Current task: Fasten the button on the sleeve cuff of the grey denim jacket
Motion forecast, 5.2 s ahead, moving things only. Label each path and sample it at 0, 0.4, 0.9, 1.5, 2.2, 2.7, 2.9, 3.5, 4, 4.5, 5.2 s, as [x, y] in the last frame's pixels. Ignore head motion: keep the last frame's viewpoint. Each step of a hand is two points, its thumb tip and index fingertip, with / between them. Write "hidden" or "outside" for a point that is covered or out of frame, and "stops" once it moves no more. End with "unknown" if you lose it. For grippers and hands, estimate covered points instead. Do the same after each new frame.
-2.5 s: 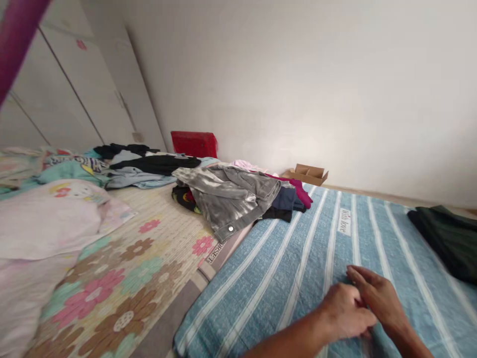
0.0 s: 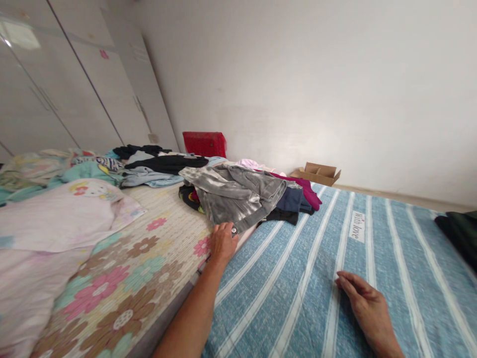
grey tie-dye denim jacket: [233, 195] [233, 195] [234, 195] [233, 194] [233, 193] [233, 194] [234, 194] [235, 194] [248, 226] [256, 227] [257, 227]
left hand: [236, 235]/[234, 225] [234, 230]/[234, 229] [229, 227]/[230, 229] [225, 224]/[228, 226] [223, 222]/[226, 224] [220, 222]/[224, 223] [219, 221]/[223, 222] [234, 218]/[235, 220] [323, 264]/[325, 273] [328, 270]/[326, 280] [339, 289]/[344, 288]
right hand: [339, 279]/[336, 276] [339, 278]/[336, 276] [338, 279]/[336, 276] [339, 279]/[336, 276] [339, 278]/[336, 275] [339, 278]/[336, 276] [339, 279]/[337, 276] [337, 280]/[335, 277] [338, 270]/[332, 266] [346, 275]/[341, 268] [343, 273]/[351, 289]

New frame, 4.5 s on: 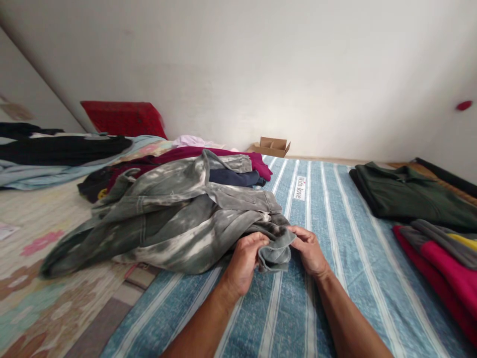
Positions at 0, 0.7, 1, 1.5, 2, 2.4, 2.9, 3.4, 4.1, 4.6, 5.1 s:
grey tie-dye denim jacket: [186, 219] [187, 218] [186, 220] [184, 220] [182, 221] [182, 223] [183, 224] [182, 220] [183, 219] [182, 216] [189, 201]
left hand: [270, 240]/[268, 250] [278, 254]/[282, 251] [274, 251]/[283, 250] [276, 258]/[278, 264] [273, 280]/[268, 281] [262, 289]/[261, 288] [270, 300]/[277, 300] [263, 219]/[272, 207] [259, 190]/[251, 198] [257, 176]/[250, 187] [262, 150]/[261, 151]
right hand: [286, 239]/[282, 234] [284, 237]/[291, 248] [283, 237]/[289, 247] [282, 240]/[283, 237] [282, 245]/[280, 235] [286, 251]/[286, 252] [289, 261]/[287, 264] [284, 268]/[280, 269] [282, 267]/[279, 268] [287, 260]/[285, 259] [305, 228]/[300, 231]

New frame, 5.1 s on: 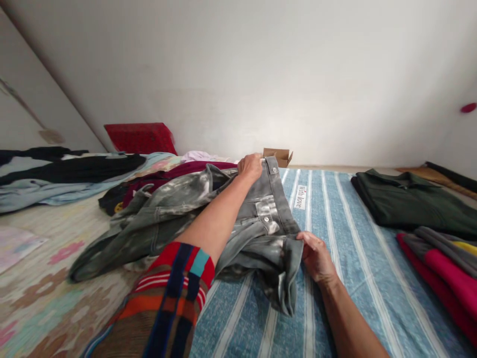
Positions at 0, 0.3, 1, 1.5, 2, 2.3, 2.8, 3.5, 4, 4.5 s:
grey tie-dye denim jacket: [195, 212] [193, 223] [197, 232] [194, 236] [194, 237] [193, 236] [195, 236] [190, 234] [186, 229] [189, 227]
left hand: [262, 163]/[260, 163] [262, 191]/[262, 192] [247, 256]/[254, 245] [234, 269]/[251, 256] [229, 264]/[243, 258] [228, 266]/[241, 265] [229, 269]/[240, 272] [241, 246]/[246, 249] [240, 177]/[236, 175] unknown
right hand: [303, 236]/[299, 240] [297, 241]/[299, 234] [298, 245]/[299, 239] [297, 253]/[300, 250] [296, 257]/[296, 254] [296, 256]/[295, 253] [294, 255]/[292, 252] [291, 251]/[289, 246] [288, 249]/[288, 248] [288, 247]/[287, 246]

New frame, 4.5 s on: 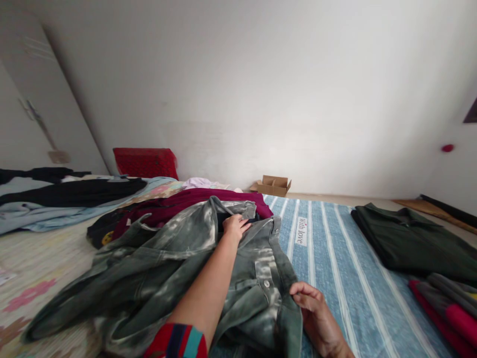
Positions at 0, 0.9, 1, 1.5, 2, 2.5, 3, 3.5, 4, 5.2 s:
grey tie-dye denim jacket: [186, 266] [191, 276] [191, 278] stops

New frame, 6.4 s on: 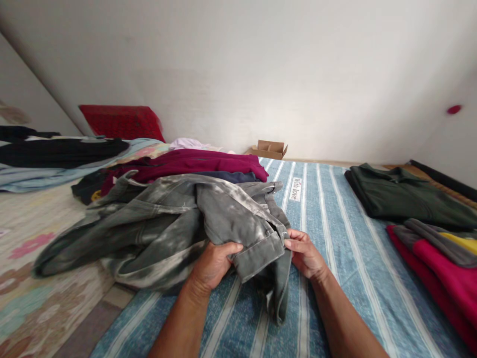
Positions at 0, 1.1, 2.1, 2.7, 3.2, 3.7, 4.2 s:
right hand: [285, 243]/[282, 241] [276, 253]/[276, 248] stops

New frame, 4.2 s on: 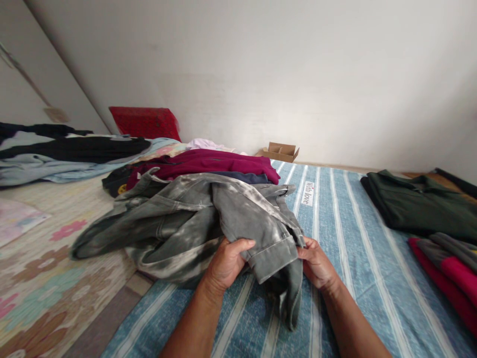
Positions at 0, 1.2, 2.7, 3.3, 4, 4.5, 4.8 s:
right hand: [291, 253]/[289, 248] [290, 252]/[288, 245] [311, 249]/[301, 248] [296, 250]/[288, 246] [301, 236]/[306, 233] [301, 245]/[300, 243] [302, 247]/[301, 245]

